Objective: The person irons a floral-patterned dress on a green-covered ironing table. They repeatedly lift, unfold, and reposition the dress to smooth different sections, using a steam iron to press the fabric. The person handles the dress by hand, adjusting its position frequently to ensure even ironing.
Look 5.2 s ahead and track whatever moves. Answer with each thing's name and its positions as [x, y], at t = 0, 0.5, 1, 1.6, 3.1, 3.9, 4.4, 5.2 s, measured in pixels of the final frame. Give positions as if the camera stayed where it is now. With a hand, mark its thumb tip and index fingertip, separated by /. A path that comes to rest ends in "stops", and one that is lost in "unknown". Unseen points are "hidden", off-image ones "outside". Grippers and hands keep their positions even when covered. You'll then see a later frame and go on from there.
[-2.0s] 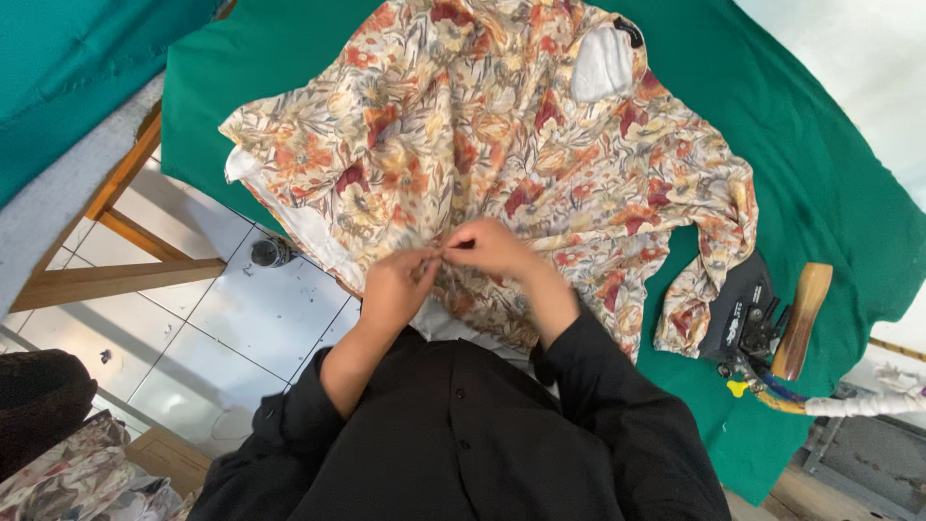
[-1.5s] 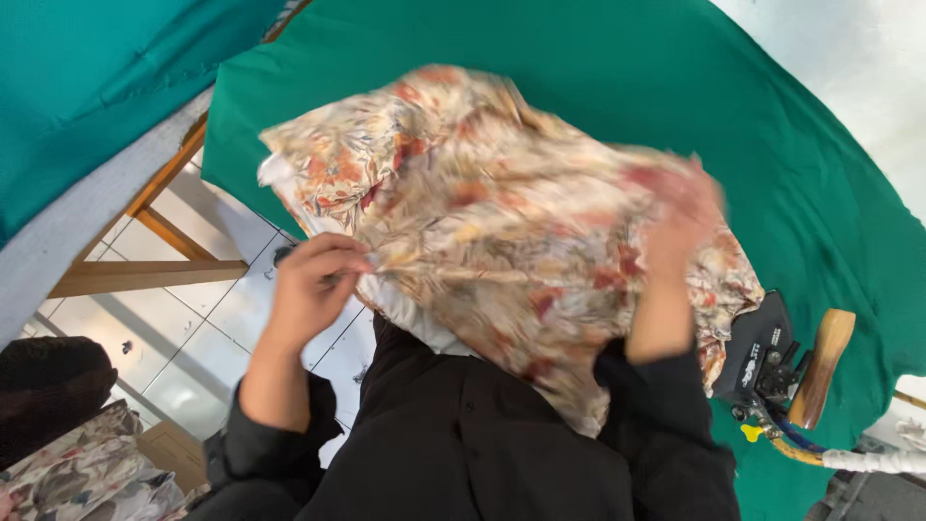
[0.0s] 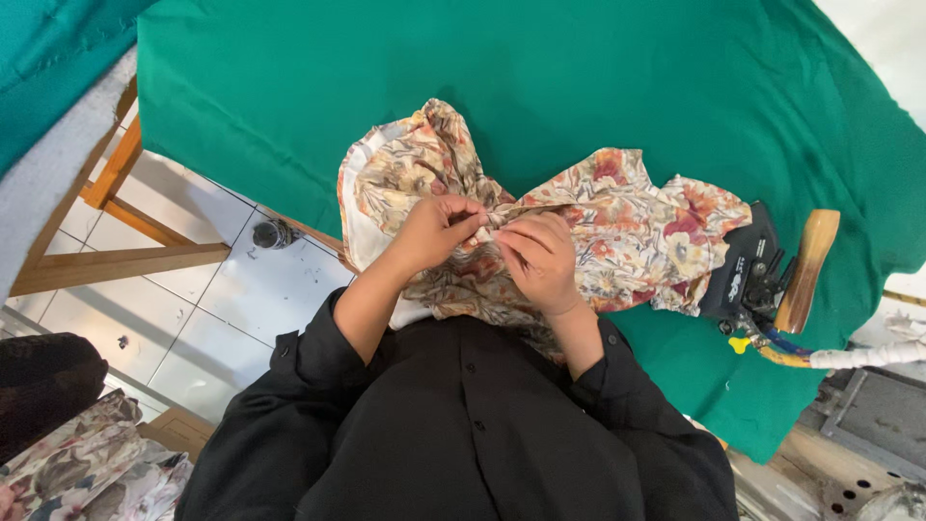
cream and orange floral dress: [528, 232] [509, 223] [472, 215] [506, 211] [503, 239] [504, 238] [504, 236] [497, 244]
left hand: [484, 218]/[485, 220] [478, 214]/[482, 210] [466, 200]/[472, 191] [442, 209]/[434, 172] [485, 257]/[491, 251] [475, 290]/[481, 280] [470, 288]/[477, 271] [443, 272]/[453, 271]
right hand: [499, 239]/[501, 235] [485, 224]/[487, 220] [497, 192]/[496, 185] [503, 227]/[499, 203] [509, 278]/[500, 267] [508, 293]/[500, 278] [484, 279]/[493, 278] [529, 199]/[541, 219]

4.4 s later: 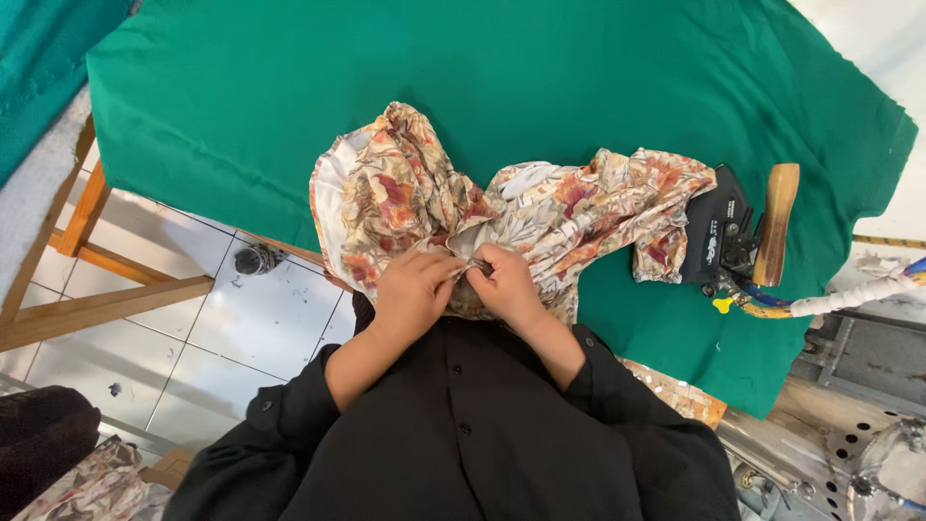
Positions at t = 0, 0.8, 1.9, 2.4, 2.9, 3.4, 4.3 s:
left hand: [456, 278]/[461, 261] [428, 265]/[438, 262] [487, 206]/[488, 191] [489, 203]/[485, 198] [491, 224]/[490, 216] [485, 240]/[487, 229] [477, 223]/[475, 215]
right hand: [471, 270]/[479, 269] [507, 187]/[520, 207] [505, 223]/[505, 211] [505, 224]/[505, 219] [503, 233]/[503, 227] [490, 238]/[496, 236] [492, 240]/[495, 235]

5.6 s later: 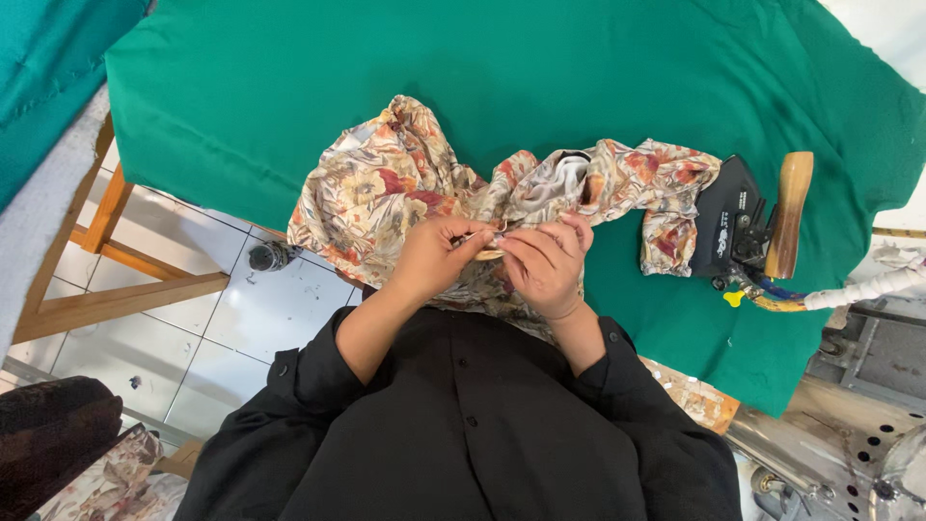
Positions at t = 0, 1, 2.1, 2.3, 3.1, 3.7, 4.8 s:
cream and orange floral dress: [477, 210] [483, 221] [471, 238] [476, 236] [477, 250] [357, 281] outside
left hand: [487, 237]/[491, 229] [486, 251]/[483, 243] [448, 266]/[456, 259] [457, 271]/[469, 262] [497, 261]/[498, 275] [202, 262]/[190, 247] unknown
right hand: [504, 243]/[500, 242] [495, 269]/[491, 251] [468, 268]/[469, 259] [472, 260]/[478, 255] [514, 313]/[510, 308] [349, 254]/[350, 235] [358, 105]/[381, 67]

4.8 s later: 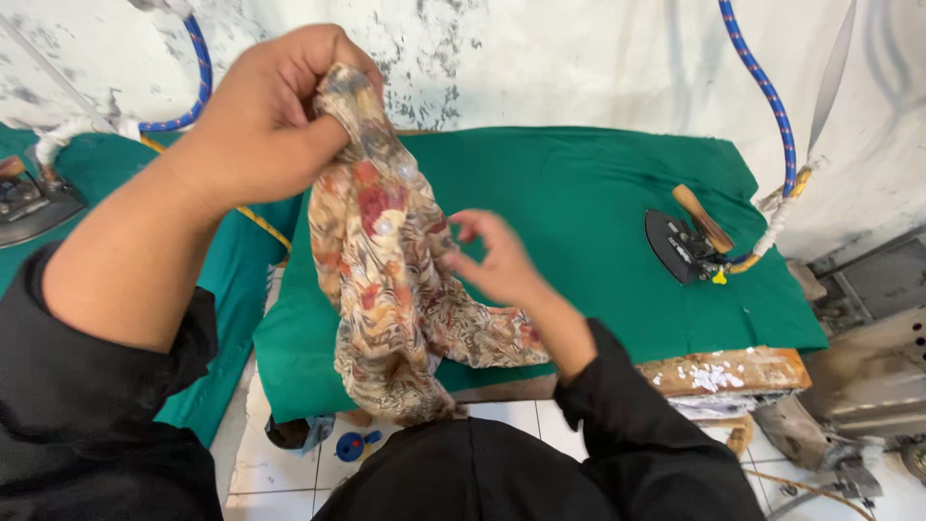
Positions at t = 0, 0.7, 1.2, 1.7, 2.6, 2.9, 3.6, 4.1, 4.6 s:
cream and orange floral dress: [398, 268] [591, 170] [527, 143] [395, 213] [386, 337] [382, 337] [371, 343] [361, 340] [360, 337]
left hand: [346, 117]/[371, 100] [375, 105]/[394, 113] outside unknown
right hand: [457, 256]/[461, 234] outside [914, 64]/[907, 42] [612, 158]/[606, 147] [637, 397]/[636, 404] [596, 418]/[604, 427] [632, 345]/[648, 346] [629, 352]/[621, 350] [600, 346]/[590, 343]

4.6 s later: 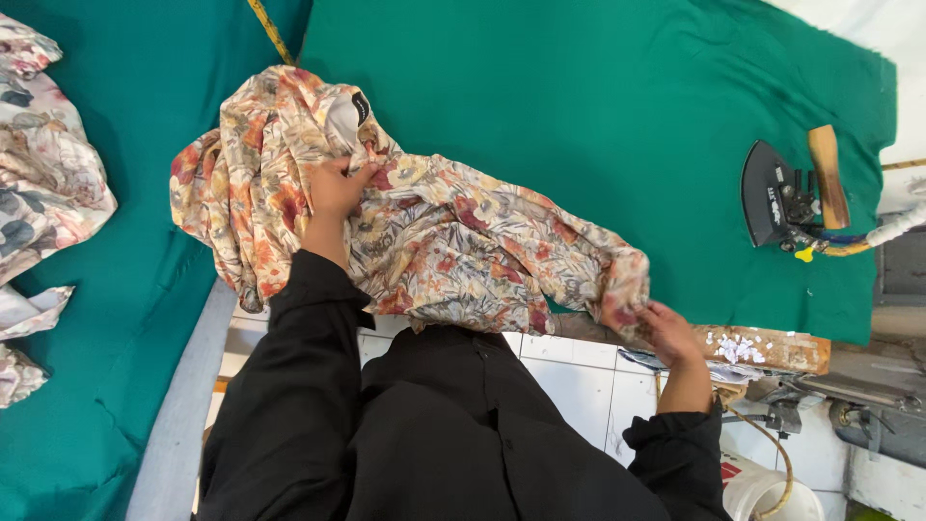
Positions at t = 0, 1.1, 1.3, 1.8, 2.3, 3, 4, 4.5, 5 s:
cream and orange floral dress: [383, 224] [413, 181] [415, 190] [419, 195] [395, 190] [385, 200] [369, 175] stops
black steam iron with wooden handle: [790, 195] [790, 195] [790, 195] [790, 195] [790, 195] [790, 195] [744, 157] [537, 219] [482, 104]
left hand: [380, 158]/[364, 161] [408, 48]/[398, 21] [433, 69]/[419, 60] [431, 142]/[437, 125] [465, 176]/[464, 145] [466, 202]/[458, 162] [396, 356]/[384, 347] [395, 181]/[368, 138] [373, 194]/[341, 158]
right hand: [646, 291]/[634, 283] [688, 268]/[674, 273] [680, 280]/[669, 279] [687, 299]/[680, 295] [684, 279]/[690, 277] [643, 272]/[682, 252] [716, 136]/[751, 129] [549, 208]/[557, 190] [504, 93]/[513, 87]

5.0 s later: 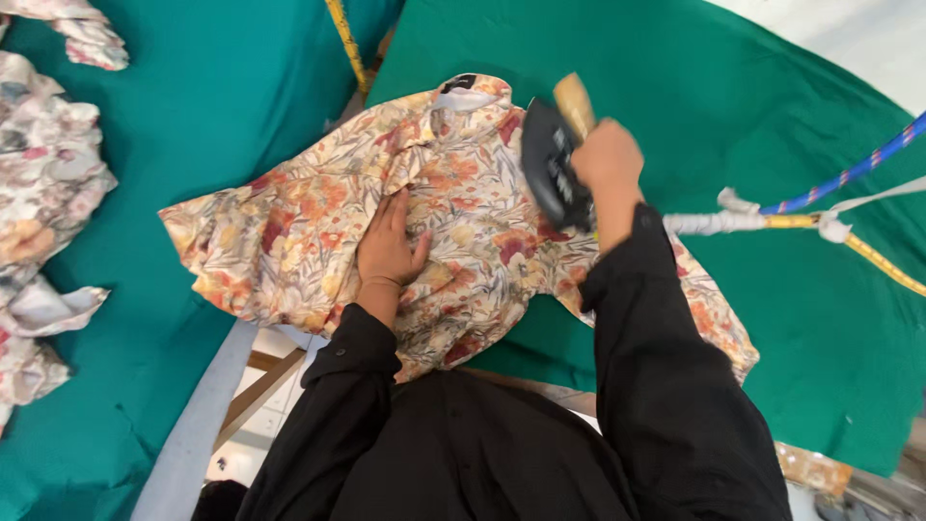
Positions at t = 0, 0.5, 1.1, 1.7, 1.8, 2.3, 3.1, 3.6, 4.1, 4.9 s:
cream and orange floral dress: [434, 224] [434, 224] [434, 224] [434, 224] [434, 224] [479, 238] [522, 248] [504, 280] [476, 321] [388, 406]
black steam iron with wooden handle: [560, 162] [698, 235] [675, 323] [632, 316] [684, 345] [823, 293] [864, 312] [864, 312] hidden hidden
left hand: [428, 228]/[403, 186] [420, 206]/[391, 172] [505, 234]/[485, 185] [503, 234]/[485, 182] [501, 228]/[479, 178] [580, 314]/[584, 297] [422, 254]/[386, 242] [281, 293]/[283, 283] [392, 390]/[401, 366] [320, 421]/[291, 364]
right hand: [584, 151]/[594, 144] [716, 223]/[734, 210] [696, 326]/[700, 314] [644, 318]/[641, 293] [680, 346]/[677, 323] [818, 270]/[842, 253] [740, 313]/[755, 326] [594, 328]/[588, 317] [452, 209]/[464, 223] [469, 251]/[468, 247]

